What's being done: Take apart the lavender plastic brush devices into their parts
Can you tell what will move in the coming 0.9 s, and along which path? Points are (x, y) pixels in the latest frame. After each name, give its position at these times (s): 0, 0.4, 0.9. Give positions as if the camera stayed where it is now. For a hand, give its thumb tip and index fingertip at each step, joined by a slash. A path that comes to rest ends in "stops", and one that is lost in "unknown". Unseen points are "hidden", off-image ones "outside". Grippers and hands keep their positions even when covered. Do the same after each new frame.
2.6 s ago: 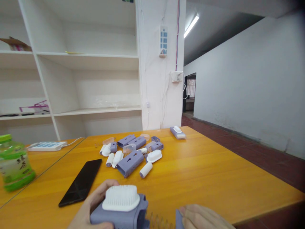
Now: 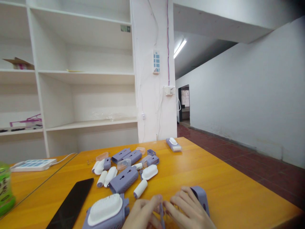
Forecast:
small flat lavender plate: (162, 214) (155, 183) (155, 183)
metal coil spring: hidden (167, 200) (175, 199)
hollow lavender plastic sleeve: (200, 199) (200, 199) (186, 188)
left hand: (158, 194)/(160, 211) (158, 211)/(158, 200) (167, 205)/(171, 193)
right hand: (175, 216)/(166, 206) (170, 204)/(162, 192) (186, 181)/(181, 176)

